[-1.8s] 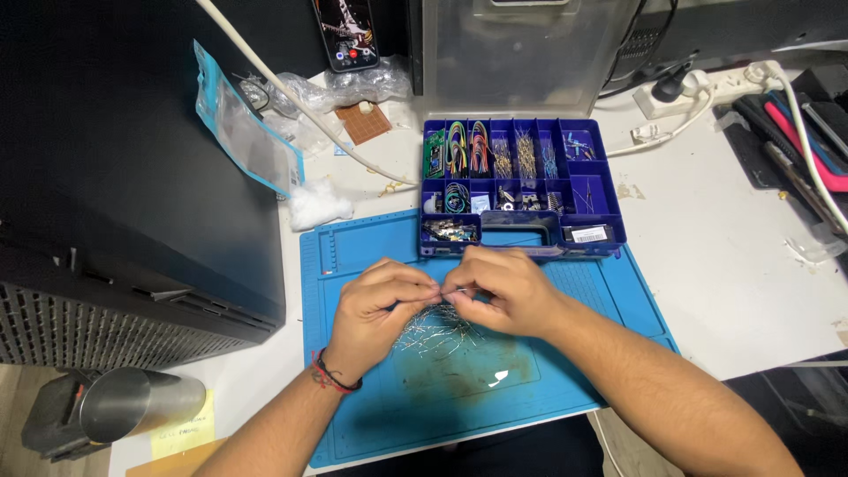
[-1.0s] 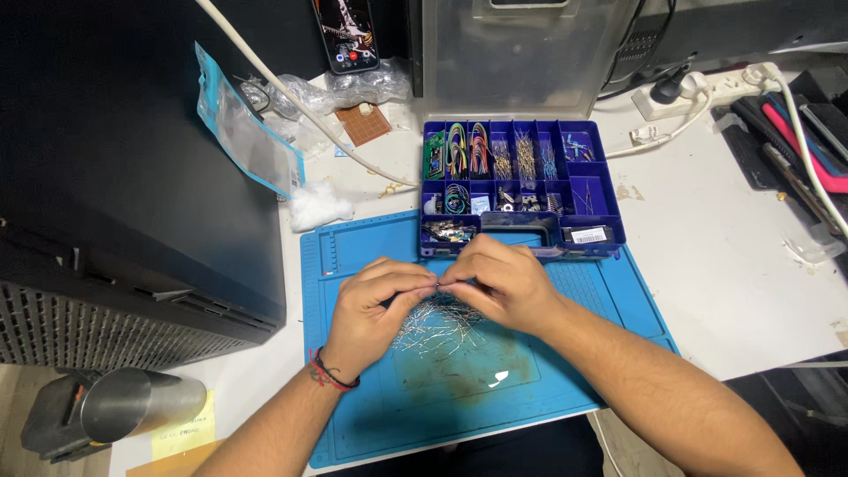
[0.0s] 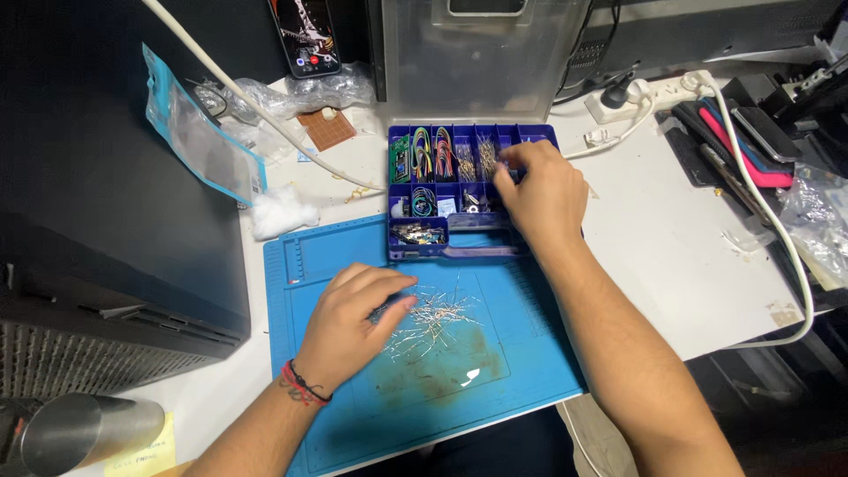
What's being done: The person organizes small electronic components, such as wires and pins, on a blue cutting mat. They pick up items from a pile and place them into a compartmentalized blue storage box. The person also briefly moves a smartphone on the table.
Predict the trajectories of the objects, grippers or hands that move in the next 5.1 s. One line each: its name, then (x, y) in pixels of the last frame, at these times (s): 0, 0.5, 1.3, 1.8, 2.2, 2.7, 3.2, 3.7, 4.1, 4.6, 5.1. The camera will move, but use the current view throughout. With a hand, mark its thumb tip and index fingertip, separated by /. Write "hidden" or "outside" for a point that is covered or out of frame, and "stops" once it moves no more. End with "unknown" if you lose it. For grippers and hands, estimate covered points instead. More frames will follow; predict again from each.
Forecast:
left hand: (412, 298)/(416, 283) (423, 328)/(428, 305) (409, 298)/(413, 294) (409, 294)/(408, 283) (401, 290)/(408, 286) (399, 292)/(404, 290) (400, 289)/(403, 283) (399, 289)/(398, 285) (403, 291)/(402, 285) (398, 290)/(394, 290) (404, 292)/(402, 290)
right hand: (503, 167)/(507, 159) (461, 213)/(454, 204) (424, 292)/(431, 288) (421, 286)/(436, 287) (414, 293)/(419, 290) (415, 294)/(421, 291) (422, 284)/(425, 284) (410, 287)/(412, 281) (411, 284)/(414, 282) (411, 285)/(413, 279) (409, 285)/(407, 285)

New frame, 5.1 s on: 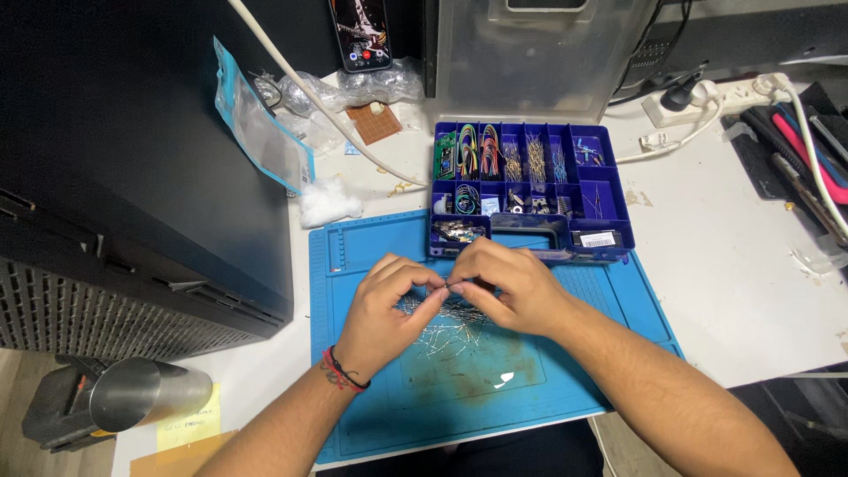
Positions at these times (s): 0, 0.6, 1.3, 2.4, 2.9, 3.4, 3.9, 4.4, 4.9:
left hand: (444, 288)/(443, 285) (444, 289)/(448, 285) (442, 286)/(445, 284) (437, 285)/(438, 285) (440, 285)/(441, 269) (439, 283)/(440, 269) (426, 275)/(436, 265) (405, 258)/(407, 251) (358, 233)/(372, 242)
right hand: (451, 282)/(448, 281) (454, 286)/(459, 285) (456, 278)/(458, 279) (449, 281)/(454, 279) (461, 277)/(469, 279) (564, 162)/(570, 162) (566, 150)/(580, 124) (531, 207)/(528, 213) (502, 276)/(488, 293)

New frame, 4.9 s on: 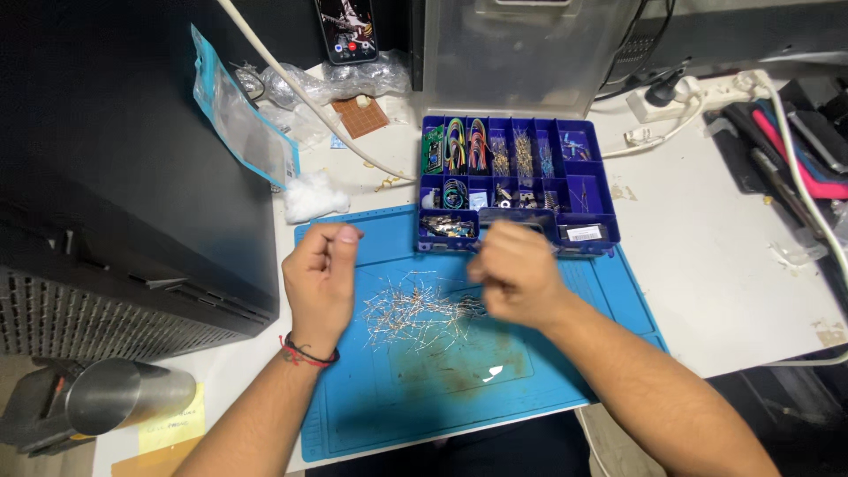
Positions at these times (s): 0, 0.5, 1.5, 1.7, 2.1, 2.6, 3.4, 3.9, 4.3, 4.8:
left hand: (346, 227)/(360, 237) (340, 217)/(358, 227) (422, 282)/(432, 274) (422, 278)/(426, 274) (418, 280)/(416, 280) (419, 274)/(427, 265) (419, 269)/(424, 261) (424, 273)/(429, 269) stops
right hand: (492, 271)/(479, 287) (416, 325)/(414, 295) (437, 276)/(435, 271) (440, 276)/(439, 270) (443, 275)/(444, 273) (440, 276)/(441, 270) (441, 274)/(445, 274) (440, 270)/(440, 273) stops

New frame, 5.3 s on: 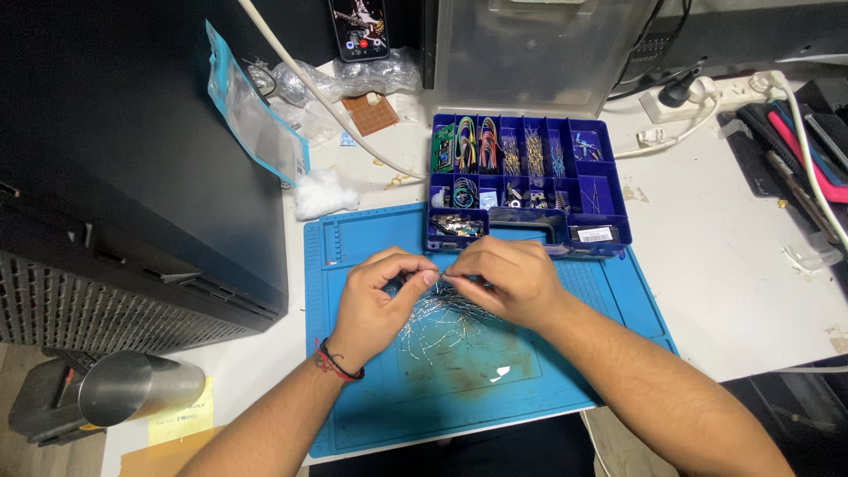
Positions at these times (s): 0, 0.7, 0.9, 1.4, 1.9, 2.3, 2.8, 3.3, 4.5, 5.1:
left hand: (435, 274)/(436, 269) (433, 271)/(435, 262) (434, 271)/(436, 262) (407, 262)/(406, 265) (447, 282)/(437, 265) (433, 273)/(435, 268) (438, 275)/(437, 268) (434, 274)/(435, 276) (429, 271)/(435, 257) (440, 277)/(440, 272)
right hand: (447, 271)/(452, 275) (452, 267)/(450, 270) (446, 267)/(445, 265) (454, 256)/(452, 258) (451, 265)/(451, 265) (448, 268)/(450, 268) (451, 264)/(451, 265) (451, 271)/(448, 271) (455, 256)/(452, 245) (446, 263)/(442, 259)

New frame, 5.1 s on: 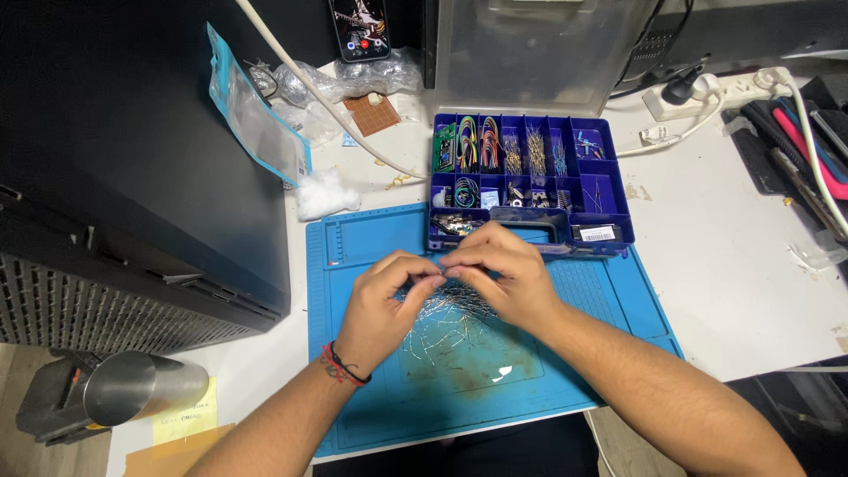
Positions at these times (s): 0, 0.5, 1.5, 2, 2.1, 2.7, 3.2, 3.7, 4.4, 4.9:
left hand: (441, 277)/(441, 272) (436, 269)/(437, 264) (433, 274)/(441, 271) (428, 267)/(433, 261) (429, 264)/(433, 258) (430, 265)/(428, 256) (436, 270)/(435, 262) (442, 275)/(439, 270) (430, 265)/(431, 252) (438, 276)/(444, 271)
right hand: (447, 263)/(443, 260) (447, 264)/(443, 261) (445, 265)/(446, 270) (452, 259)/(450, 257) (446, 264)/(443, 258) (442, 268)/(442, 263) (443, 271)/(447, 259) (446, 279)/(454, 270) (529, 184)/(529, 178) (559, 153)/(561, 143)

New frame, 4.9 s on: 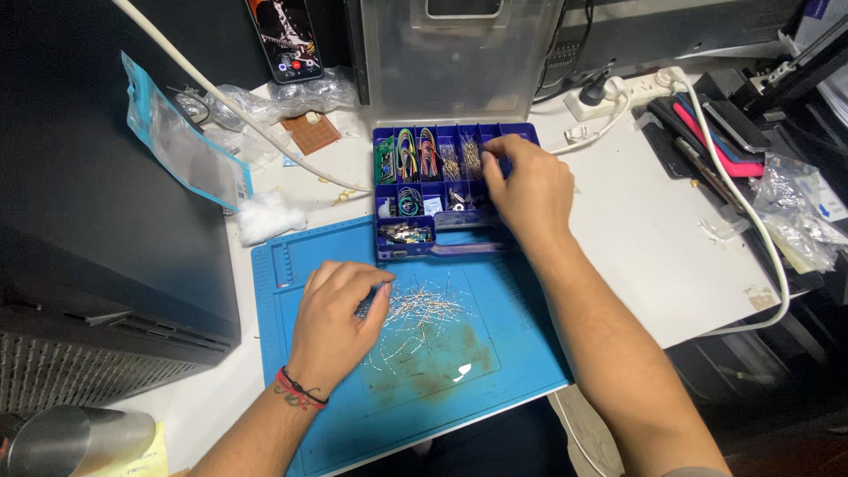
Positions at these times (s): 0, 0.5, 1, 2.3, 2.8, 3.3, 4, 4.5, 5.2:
small resistor with wire leads: hidden hidden (408, 306) (392, 279) (385, 262) (389, 275) stops
left hand: (387, 285)/(393, 279) (403, 319)/(404, 290) (398, 308)/(393, 312) (385, 286)/(388, 276) (367, 279)/(367, 262) (373, 280)/(380, 269) (383, 282)/(382, 278) stops
right hand: (490, 156)/(490, 147) (450, 249)/(439, 236) (424, 308)/(427, 300) (404, 283)/(396, 278) (408, 263)/(405, 254) (401, 269)/(397, 269) (392, 279)/(387, 275) (395, 274)/(390, 278) (397, 275)/(395, 273)

